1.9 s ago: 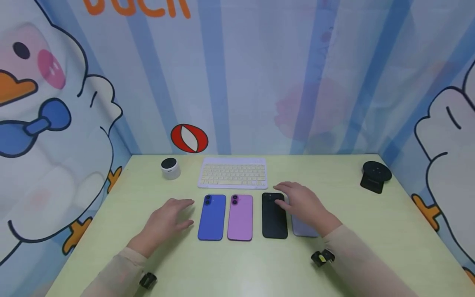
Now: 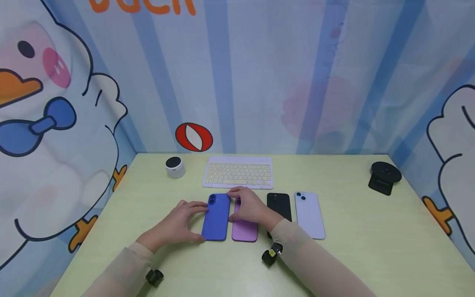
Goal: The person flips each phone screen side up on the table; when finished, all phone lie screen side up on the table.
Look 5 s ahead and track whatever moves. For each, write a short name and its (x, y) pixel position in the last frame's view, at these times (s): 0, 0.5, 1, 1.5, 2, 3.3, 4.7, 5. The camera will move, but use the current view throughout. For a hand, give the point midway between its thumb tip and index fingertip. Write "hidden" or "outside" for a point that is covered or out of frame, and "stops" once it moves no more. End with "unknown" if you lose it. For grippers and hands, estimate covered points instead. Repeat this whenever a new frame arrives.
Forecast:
blue phone: (216, 217) (215, 216) (216, 214) (213, 212) (210, 212) (202, 212) stops
left hand: (210, 217) (210, 217) (212, 215) (213, 213) (210, 209) (197, 210) (203, 215) (218, 216)
right hand: (227, 202) (226, 199) (223, 195) (219, 194) (214, 194) (215, 201) (223, 199) (238, 201)

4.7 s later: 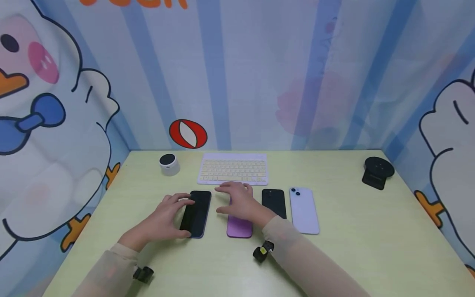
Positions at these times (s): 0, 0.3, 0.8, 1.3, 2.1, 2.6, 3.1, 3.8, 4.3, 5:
left hand: (198, 212) (213, 213) (227, 220) (231, 217) (232, 216) (232, 215) (237, 216) (239, 214) (238, 211) (233, 211)
right hand: (218, 196) (233, 198) (250, 199) (250, 200) (250, 200) (249, 197) (249, 194) (243, 195) (240, 196) (243, 201)

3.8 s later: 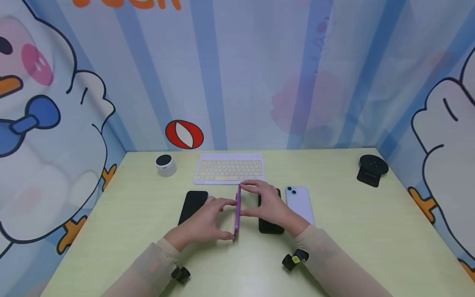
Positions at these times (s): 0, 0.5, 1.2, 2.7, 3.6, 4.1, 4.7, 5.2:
pink phone: (237, 211) (236, 212) (233, 214) (230, 213) (230, 205) stops
left hand: (236, 214) (235, 210) (230, 210) (223, 215) (247, 214) (257, 217) (259, 216) (258, 214)
right hand: (239, 194) (237, 195) (240, 200) (240, 198) (273, 191) (277, 193) stops

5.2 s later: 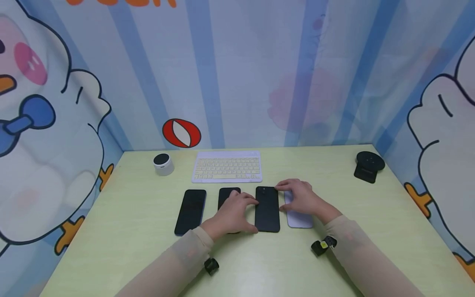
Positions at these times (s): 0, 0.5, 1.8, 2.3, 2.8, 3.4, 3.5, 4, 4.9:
black phone: (267, 209) (266, 208) (261, 206) (258, 206) (255, 206) (260, 208) (261, 208) stops
right hand: (274, 194) (273, 192) (263, 188) (258, 188) (257, 190) (265, 194) (267, 194) (270, 195) (274, 192)

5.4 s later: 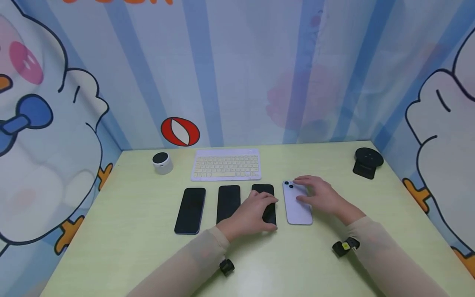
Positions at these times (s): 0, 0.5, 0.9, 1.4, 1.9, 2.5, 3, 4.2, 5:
pale lavender phone: (297, 203) (297, 203) (297, 203) (296, 204) (297, 205) (296, 203) (296, 202) (291, 199) (285, 200)
left hand: (274, 209) (282, 210) (283, 208) (283, 207) (282, 207) (282, 207) (285, 209) (288, 199) (281, 198)
right hand: (290, 186) (299, 186) (300, 189) (301, 192) (300, 192) (300, 189) (300, 186) (289, 184) (285, 185)

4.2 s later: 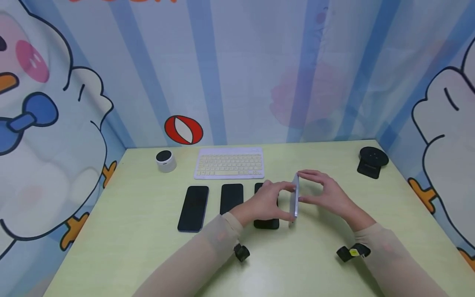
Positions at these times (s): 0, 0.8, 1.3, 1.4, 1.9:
left hand: (291, 198) (284, 197) (280, 199) (280, 200) (282, 204)
right hand: (293, 183) (288, 184) (292, 190) (293, 190) (300, 190)

